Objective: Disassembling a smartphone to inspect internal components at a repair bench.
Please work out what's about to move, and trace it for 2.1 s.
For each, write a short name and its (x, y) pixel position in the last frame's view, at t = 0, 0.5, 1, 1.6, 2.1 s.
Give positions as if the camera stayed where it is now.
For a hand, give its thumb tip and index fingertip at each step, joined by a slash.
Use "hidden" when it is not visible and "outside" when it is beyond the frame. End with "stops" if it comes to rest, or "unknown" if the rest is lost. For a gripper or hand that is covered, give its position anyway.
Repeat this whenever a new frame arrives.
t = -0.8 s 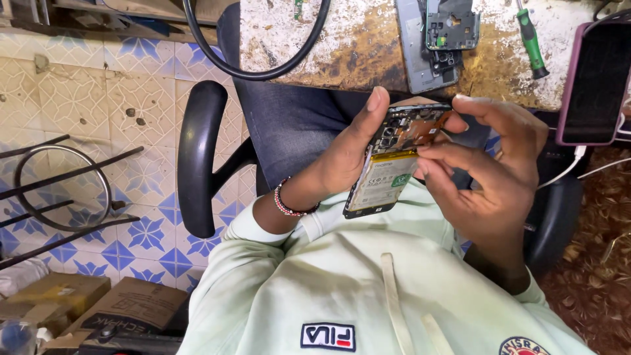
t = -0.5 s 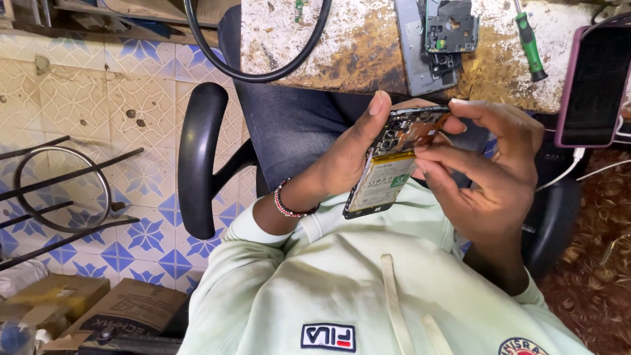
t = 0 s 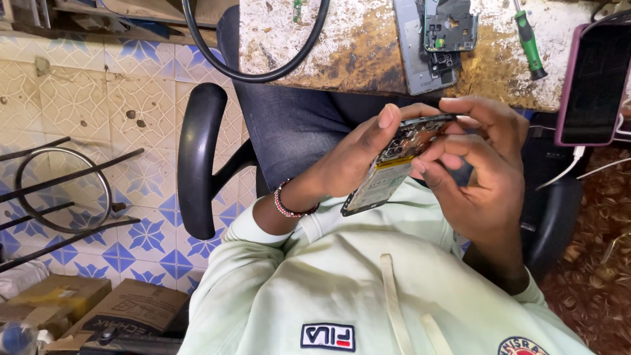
opened smartphone with exposed battery: (395, 163) (395, 165) (408, 161) (423, 160) (433, 171)
left hand: (389, 113)/(452, 123) (384, 103)/(451, 126) (397, 141)/(461, 136) (411, 163)/(464, 139) (421, 161)/(465, 139)
right hand: (419, 156)/(423, 155) (451, 150)/(463, 120) (443, 165)/(456, 144) (429, 175)/(451, 159) (437, 182)/(451, 177)

